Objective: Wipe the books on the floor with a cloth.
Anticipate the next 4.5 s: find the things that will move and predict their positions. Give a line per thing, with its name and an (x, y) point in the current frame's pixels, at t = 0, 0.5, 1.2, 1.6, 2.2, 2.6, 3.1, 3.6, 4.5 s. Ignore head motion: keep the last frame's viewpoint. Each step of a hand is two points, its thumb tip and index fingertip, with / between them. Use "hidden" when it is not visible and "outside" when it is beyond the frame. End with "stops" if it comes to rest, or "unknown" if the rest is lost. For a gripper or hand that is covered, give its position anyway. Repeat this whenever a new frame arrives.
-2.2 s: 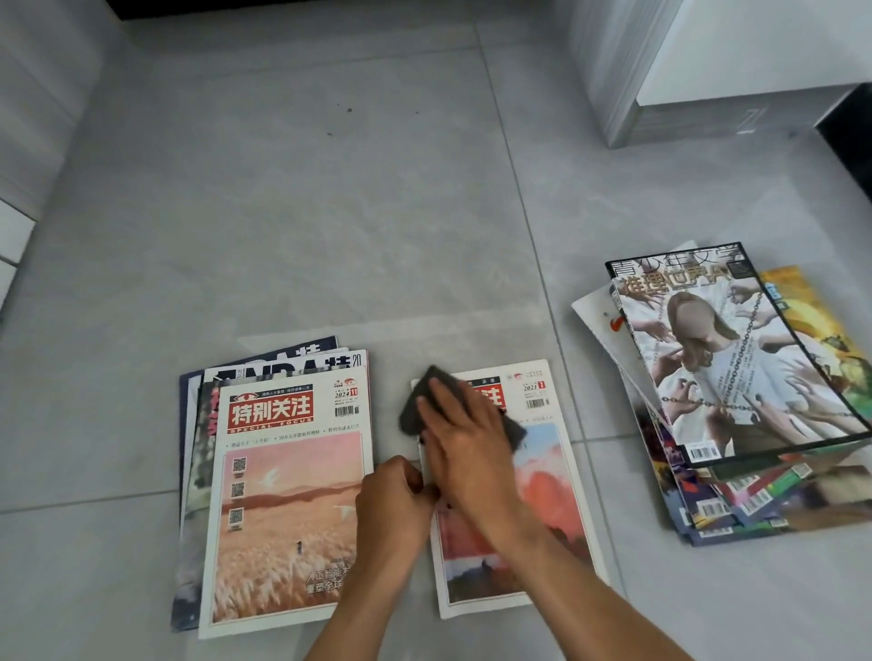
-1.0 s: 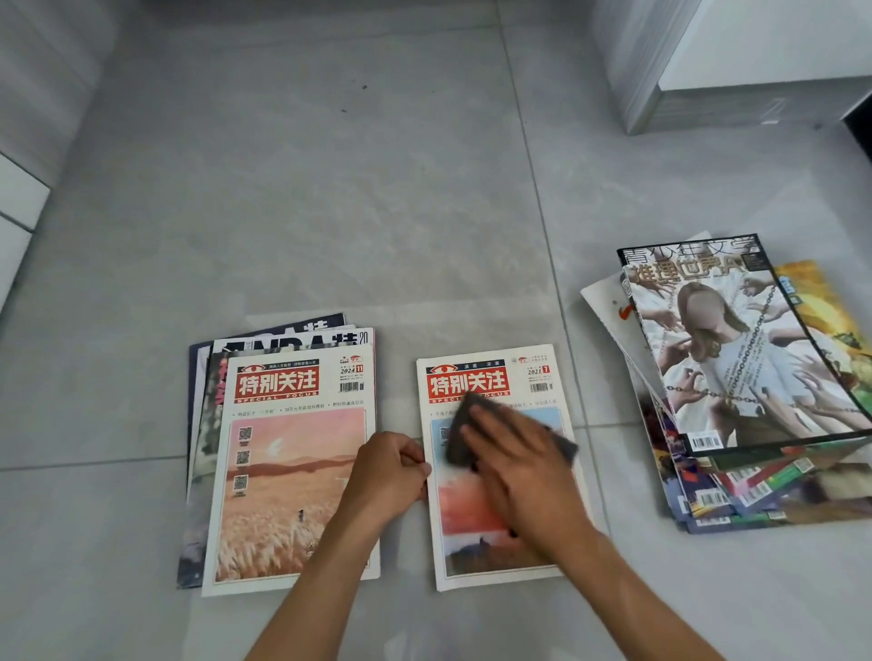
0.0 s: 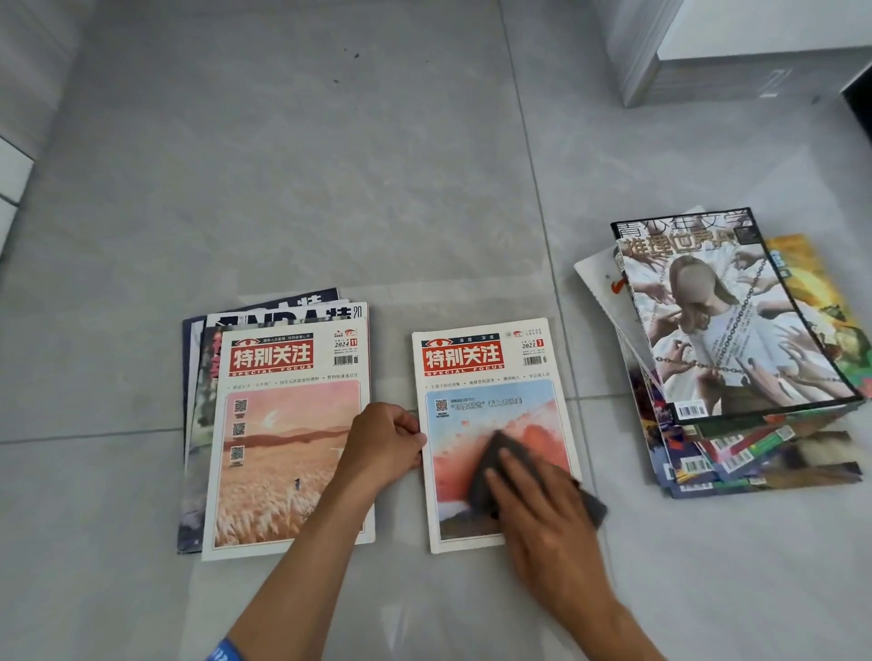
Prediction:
dark grey cloth: (525, 482) (475, 405) (477, 445) (494, 451) (512, 335) (546, 501) (529, 421) (544, 390) (615, 363)
magazine with red clouds and blue sky cover: (496, 433) (497, 434) (497, 435) (497, 434) (500, 433) (498, 434) (507, 405) (512, 406) (516, 452)
left hand: (419, 436)/(421, 433) (422, 436)/(423, 432) (422, 438)/(423, 433) (421, 435)/(423, 434) (421, 436)/(422, 433) (421, 438)/(425, 431) (454, 451)/(439, 408) (458, 415)/(476, 415) (481, 392)/(497, 373)
right hand: (520, 507)/(511, 467) (467, 437)/(448, 394) (467, 457)/(440, 431) (490, 496)/(460, 470) (508, 366)/(488, 338) (535, 552)/(504, 493) (530, 466)/(534, 402) (528, 389)/(519, 338) (596, 323)/(572, 308)

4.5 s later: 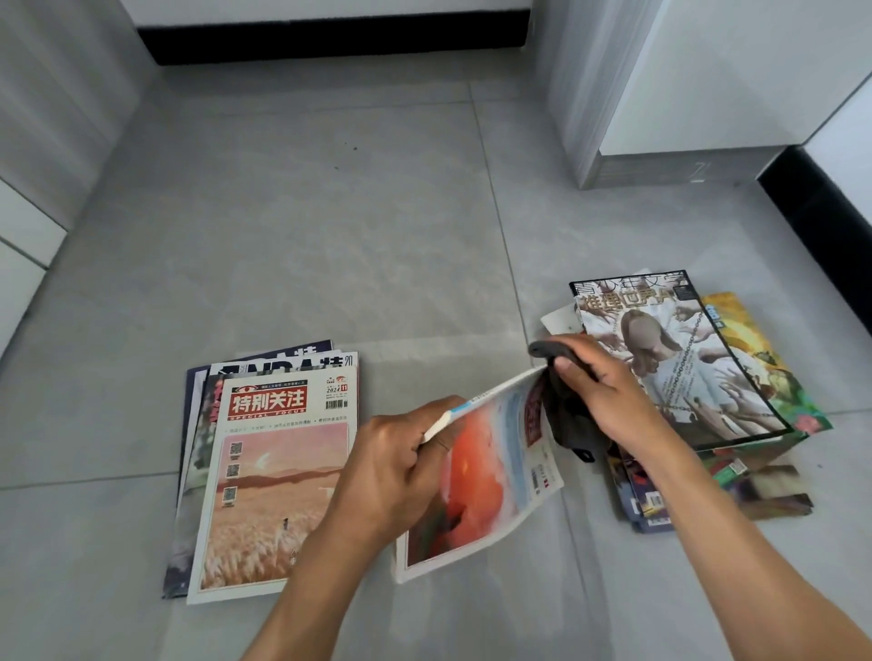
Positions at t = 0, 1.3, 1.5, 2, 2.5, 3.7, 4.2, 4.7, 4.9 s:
dark grey cloth: (570, 398) (573, 462) (595, 440) (469, 497) (438, 476) (487, 378) (501, 400) (516, 441) (436, 513)
magazine with red clouds and blue sky cover: (480, 470) (475, 446) (468, 462) (466, 466) (465, 464) (465, 461) stops
left hand: (450, 419)/(463, 402) (449, 471)/(448, 461) (443, 483)/(444, 472) (421, 477)/(421, 485) (411, 477)/(412, 485) (413, 477)/(403, 489) (415, 476)/(407, 487) (408, 480)/(410, 485) (408, 478)/(409, 486)
right hand: (552, 364)/(530, 351) (537, 444)/(526, 425) (575, 418)/(558, 404) (457, 501)/(462, 449) (448, 483)/(437, 459) (473, 402)/(472, 367) (501, 428)/(496, 390) (498, 484)/(494, 442) (457, 562)/(432, 511)

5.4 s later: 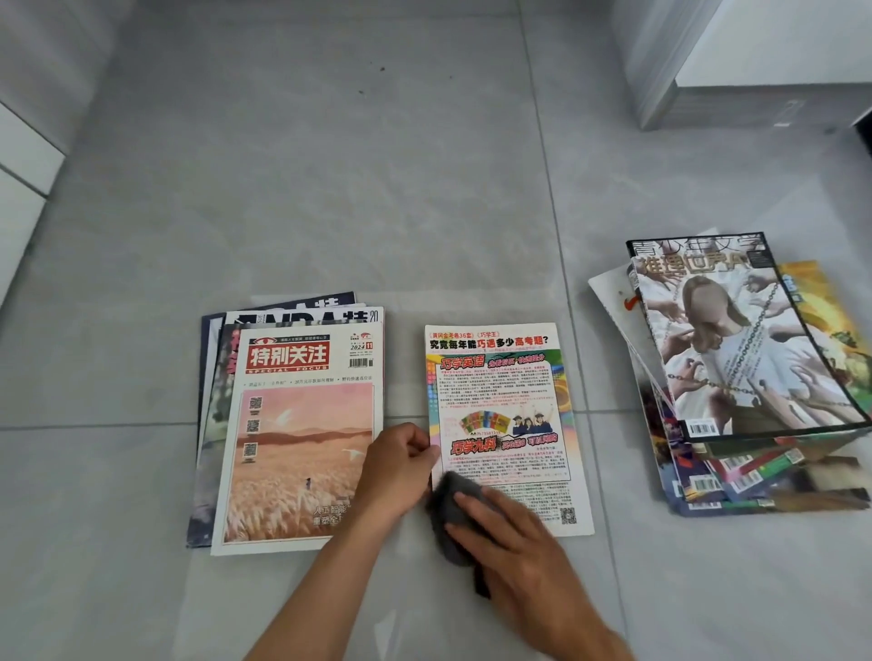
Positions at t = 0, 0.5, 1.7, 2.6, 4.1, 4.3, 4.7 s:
dark grey cloth: (466, 519) (467, 481) (566, 472) (628, 314) (649, 377) (622, 356) (654, 366)
magazine with red clouds and blue sky cover: (504, 429) (504, 429) (500, 439) (525, 431) (536, 396) (544, 413) (509, 406)
left hand: (435, 445)/(433, 451) (437, 446)/(433, 450) (490, 410)/(482, 398) (500, 414)/(515, 418) (483, 406)/(476, 332) (513, 404)/(529, 395) (454, 371)/(468, 353)
right hand: (491, 559)/(455, 518) (476, 513)/(451, 467) (567, 519)/(552, 452) (631, 345)/(622, 268) (653, 403)/(619, 357) (633, 396)/(575, 327) (658, 406)/(626, 333)

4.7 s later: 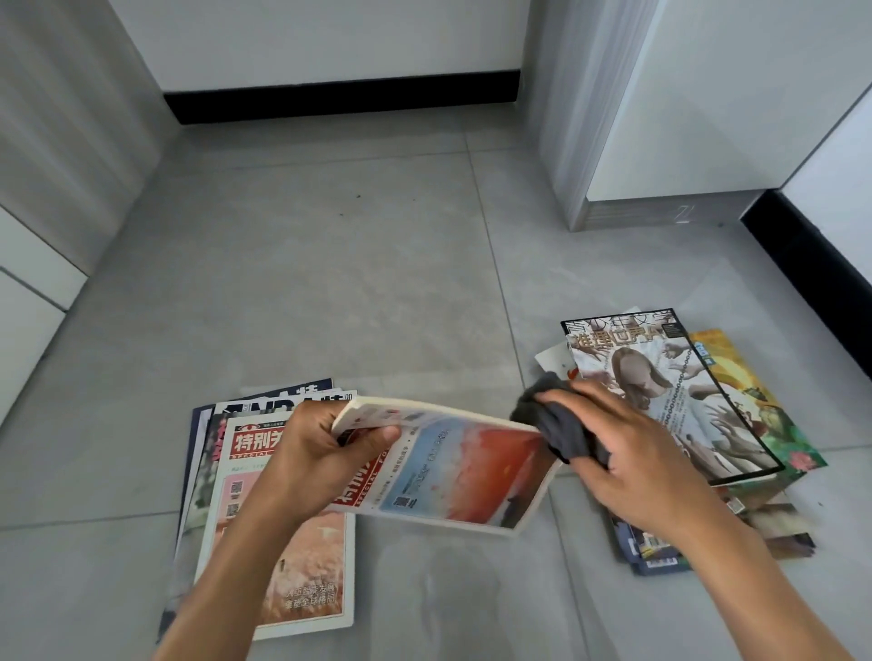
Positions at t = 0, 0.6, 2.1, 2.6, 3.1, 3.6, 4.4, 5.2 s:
dark grey cloth: (561, 423) (560, 455) (559, 413) (622, 503) (500, 519) (439, 441) (454, 577) (597, 468)
magazine with red clouds and blue sky cover: (443, 463) (416, 488) (459, 442) (507, 477) (471, 521) (477, 524) (478, 519) (487, 517)
left hand: (398, 437)/(407, 420) (369, 437)/(374, 429) (437, 441)/(424, 440) (467, 514)/(504, 496) (426, 526)/(404, 473) (418, 532)/(398, 470) (406, 480)/(413, 475) (436, 512)/(430, 482)
right hand: (571, 458)/(534, 397) (544, 491)/(525, 436) (576, 441)/(544, 377) (596, 480)/(585, 482) (488, 565)/(490, 511) (429, 475)/(423, 433) (435, 620)/(450, 557) (549, 477)/(575, 457)

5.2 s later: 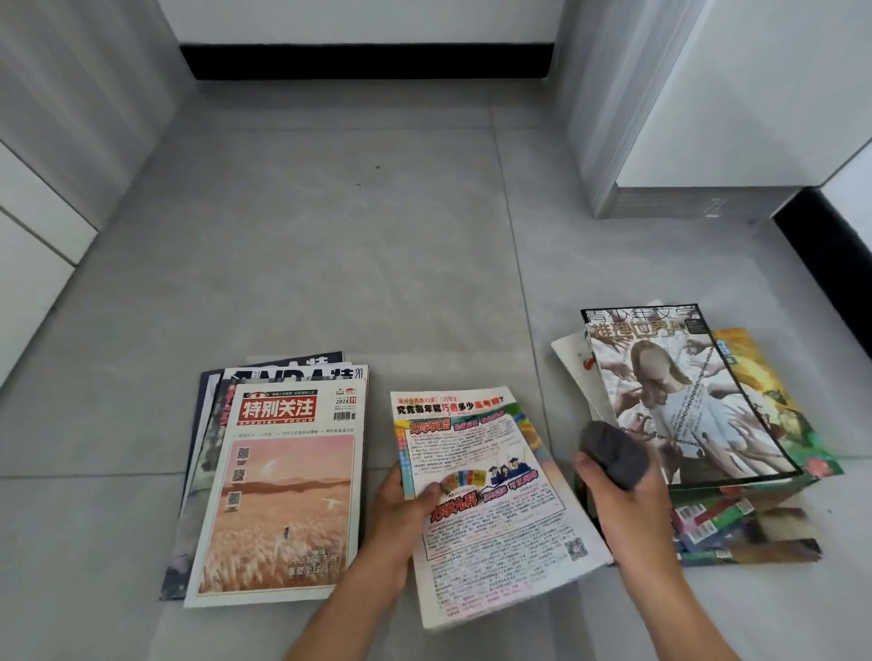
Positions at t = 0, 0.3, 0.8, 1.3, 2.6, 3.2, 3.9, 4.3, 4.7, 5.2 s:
dark grey cloth: (613, 461) (525, 512) (509, 530) (432, 437) (699, 473) (698, 574) (420, 559) (547, 449) (468, 528) (445, 436)
magazine with red clouds and blue sky cover: (490, 500) (494, 508) (483, 517) (484, 520) (601, 352) (681, 389) stops
magazine with pink wheat field cover: (281, 489) (281, 489) (281, 489) (281, 489) (281, 489) (281, 489) (312, 489) (477, 487) (491, 495) (490, 492)
left hand: (444, 492)/(440, 462) (437, 496)/(446, 483) (414, 502)/(421, 506) (415, 504)/(417, 505) (480, 408)/(496, 404) (456, 470)/(463, 457) (265, 474)/(244, 464) (419, 468)/(429, 460) (429, 485)/(421, 483) (429, 485)/(425, 483)
right hand: (563, 466)/(590, 448) (481, 531)/(509, 485) (478, 564)/(473, 516) (428, 459)/(416, 420) (679, 433)/(704, 428) (665, 537)/(674, 544) (397, 556)/(414, 528) (531, 481)/(559, 421) (456, 553)/(449, 511) (458, 460)/(437, 420)

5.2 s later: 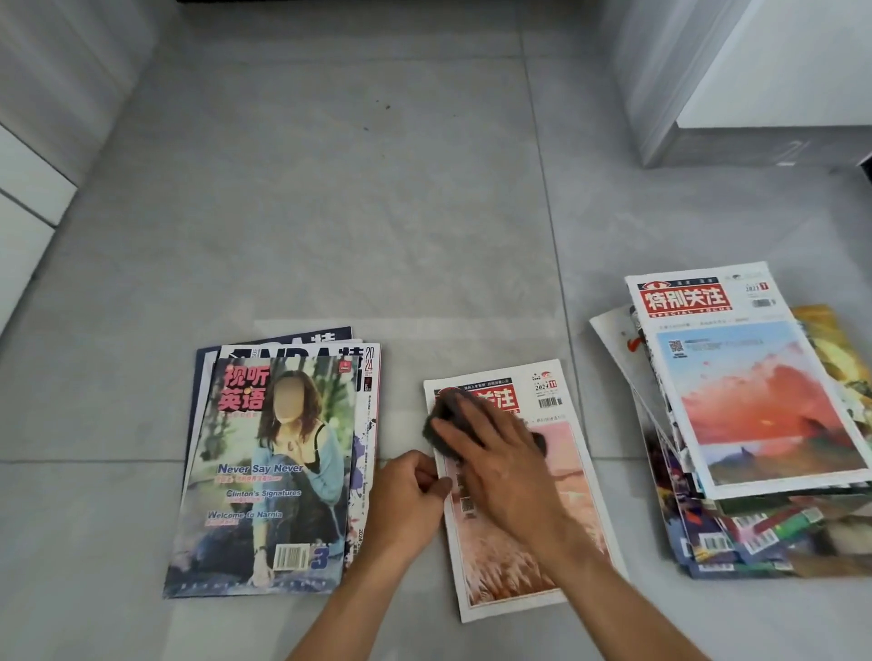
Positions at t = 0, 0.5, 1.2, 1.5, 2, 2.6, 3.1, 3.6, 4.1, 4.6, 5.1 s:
dark grey cloth: (466, 425) (476, 404) (551, 401) (502, 508) (484, 490) (510, 540) (555, 554) (540, 395) (464, 531) (522, 415) (588, 419)
magazine with pink wheat field cover: (516, 487) (514, 487) (518, 488) (517, 485) (518, 486) (517, 486) (517, 486) (518, 488) (522, 485) (539, 503) (524, 520)
left hand: (449, 479)/(444, 478) (448, 477)/(443, 476) (436, 475)/(442, 475) (435, 474)/(440, 475) (433, 478)/(440, 476) (436, 475)/(438, 475) (434, 473)/(438, 474) (436, 473)/(441, 476) (433, 467)/(447, 476) (468, 443)/(469, 426) (476, 497)/(482, 475)
right hand: (481, 452)/(457, 406) (479, 436)/(452, 396) (529, 428)/(518, 387) (508, 538)/(477, 500) (494, 496)/(448, 467) (527, 538)/(479, 511) (564, 576)/(522, 538) (545, 423)/(524, 386) (452, 547)/(439, 500) (512, 425)/(515, 384) (571, 436)/(592, 389)

